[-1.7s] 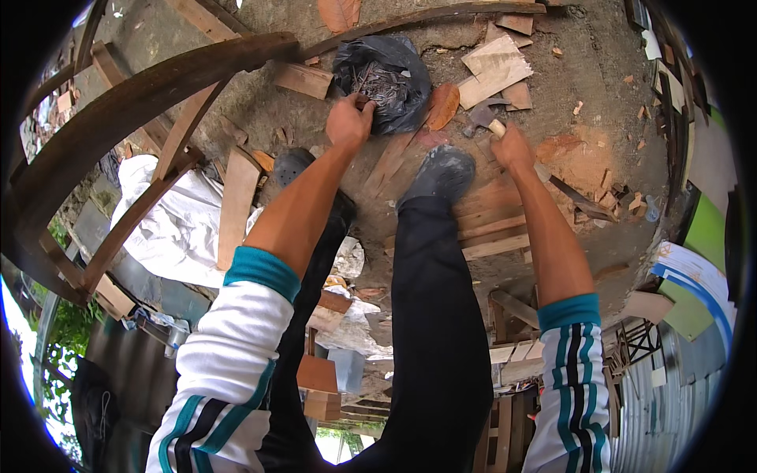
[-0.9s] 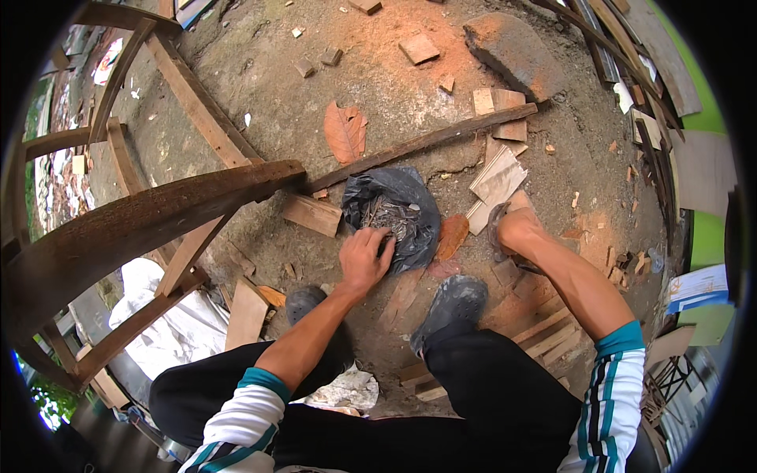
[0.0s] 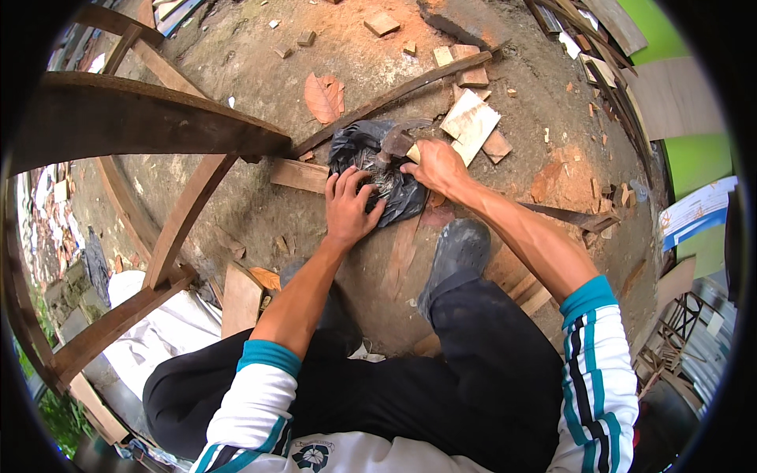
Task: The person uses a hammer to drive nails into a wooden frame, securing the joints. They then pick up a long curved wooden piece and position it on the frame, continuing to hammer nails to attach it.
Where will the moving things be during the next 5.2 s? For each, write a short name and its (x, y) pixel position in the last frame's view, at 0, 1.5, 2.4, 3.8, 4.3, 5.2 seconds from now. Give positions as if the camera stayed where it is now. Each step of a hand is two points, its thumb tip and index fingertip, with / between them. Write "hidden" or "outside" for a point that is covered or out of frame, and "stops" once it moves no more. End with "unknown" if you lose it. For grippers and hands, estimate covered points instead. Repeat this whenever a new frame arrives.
claw hammer with wooden handle: (409, 149) (427, 154) (584, 280) hidden hidden hidden
small metal nail: hidden (388, 159) (470, 306) hidden hidden hidden
left hand: (381, 202)/(374, 191) (382, 160)/(380, 154) (461, 287)/(425, 271) unknown
right hand: (407, 166)/(422, 156) (423, 168)/(436, 160) (514, 297)/(490, 265) unknown

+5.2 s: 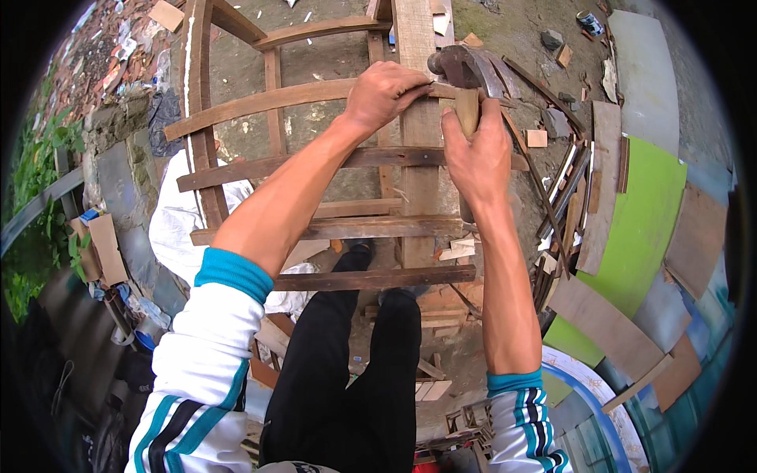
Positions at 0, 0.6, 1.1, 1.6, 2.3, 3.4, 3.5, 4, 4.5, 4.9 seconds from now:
claw hammer with wooden handle: (467, 106) (461, 105) (467, 109) (479, 88) (476, 81) (475, 86) (474, 87) (464, 82) (483, 111) (482, 82)
left hand: (426, 90)/(428, 80) (426, 90)/(426, 81) (426, 93)/(428, 81) (354, 77)/(337, 60) (358, 92)/(335, 83) (359, 78)/(343, 97) (359, 77)/(344, 98) (376, 88)/(327, 102) (367, 76)/(325, 103) (367, 80)/(327, 107)
right hand: (450, 111)/(470, 92) (452, 114)/(472, 94) (452, 117)/(472, 97) (459, 91)/(477, 80) (461, 89)/(474, 85) (460, 96)/(477, 87) (458, 97)/(475, 87) (451, 91)/(469, 80) (461, 107)/(479, 102) (463, 88)/(482, 78)

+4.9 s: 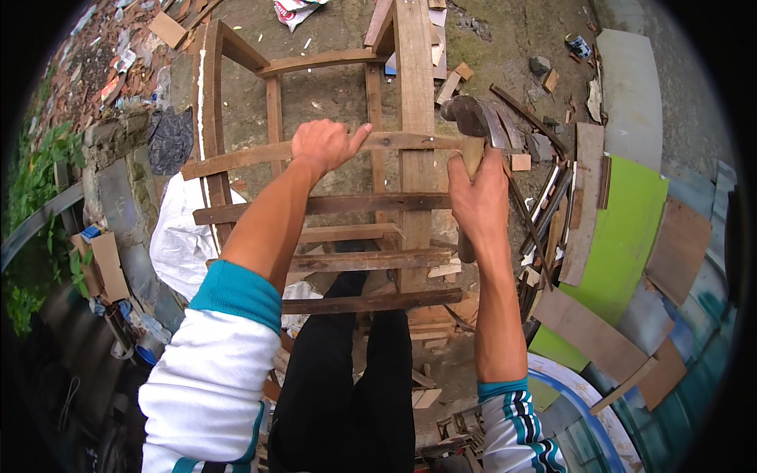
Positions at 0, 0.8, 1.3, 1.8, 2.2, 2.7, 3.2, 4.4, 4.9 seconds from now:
claw hammer with wooden handle: (473, 147) (443, 175) (452, 180) (454, 175) (456, 179) (457, 192) (405, 191) (408, 178) (462, 193)
right hand: (457, 155)/(474, 140) (432, 185)/(445, 166) (437, 191)/(450, 176) (436, 185)/(441, 175) (433, 189)/(435, 184) (434, 191)/(444, 183) (407, 204)/(418, 189) (413, 192)/(424, 181) (434, 187)/(447, 175)

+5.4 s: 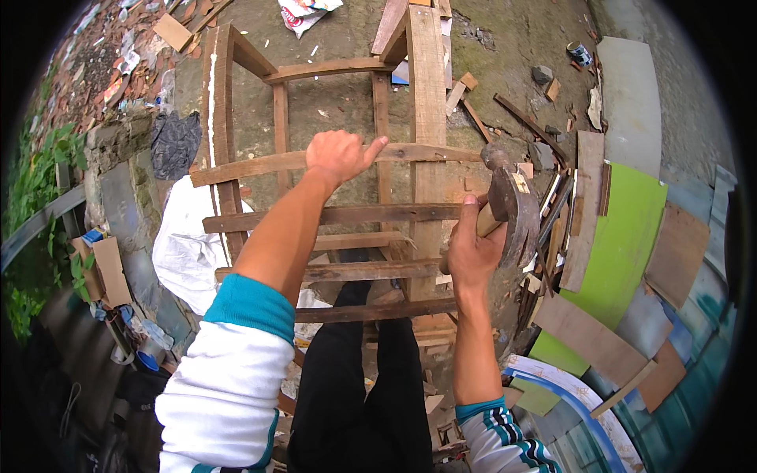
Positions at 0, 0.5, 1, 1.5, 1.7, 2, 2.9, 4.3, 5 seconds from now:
claw hammer with wooden handle: (497, 213) (462, 204) (466, 219) (465, 192) (463, 194) (462, 191) (481, 198) (475, 199) (488, 195)
right hand: (464, 198)/(468, 190) (450, 202)/(454, 196) (457, 212)/(463, 213) (471, 194)/(477, 190) (469, 196)/(475, 191) (469, 194)/(473, 187) (461, 190)/(465, 184) (454, 185)/(460, 177) (461, 188)/(467, 179)

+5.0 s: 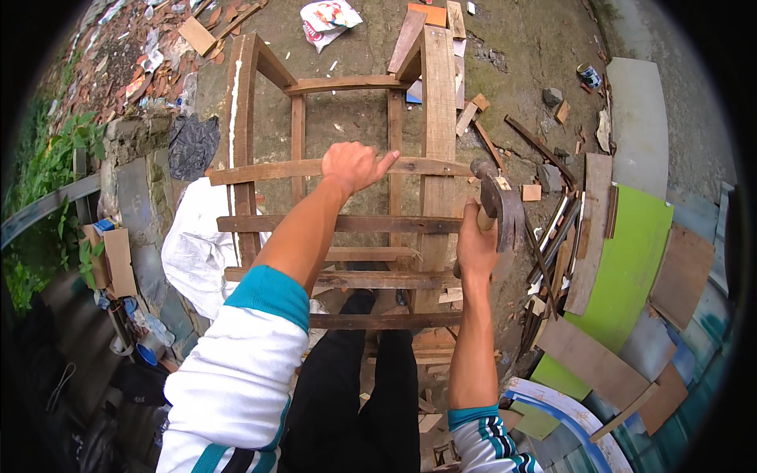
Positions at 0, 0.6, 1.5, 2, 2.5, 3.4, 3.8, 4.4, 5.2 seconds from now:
claw hammer with wooden handle: (492, 210) (485, 203) (470, 242) (475, 224) (469, 189) (490, 179) (494, 184) (462, 215) (532, 217)
left hand: (396, 156)/(364, 171) (397, 161)/(364, 175) (382, 168)/(373, 154) (378, 167)/(373, 153) (376, 170)/(370, 156) stops
right hand: (466, 203)/(472, 195) (467, 203)/(476, 201) (454, 237)/(458, 241) (460, 220)/(465, 229) (456, 193)/(458, 193) (475, 185)/(476, 199) (474, 188)/(477, 200) (450, 214)/(445, 221) (473, 230)/(474, 245)

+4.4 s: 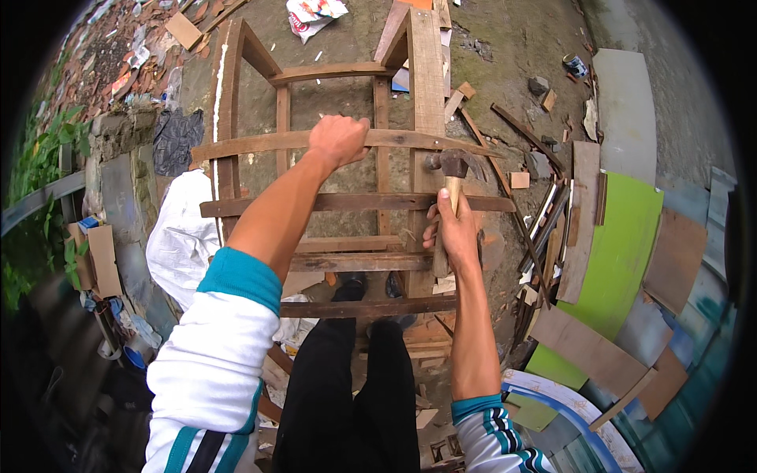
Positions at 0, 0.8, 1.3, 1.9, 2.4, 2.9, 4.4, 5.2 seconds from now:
claw hammer with wooden handle: (453, 189) (527, 184) (563, 172) (467, 179) (457, 155) (495, 178) (454, 163) (462, 170)
right hand: (440, 188)/(435, 198) (466, 199)/(468, 216) (480, 180)/(479, 203) (455, 199)/(456, 212) (446, 197)/(448, 214) (446, 197)/(445, 214) (443, 204)/(445, 218) (437, 201)/(438, 214)

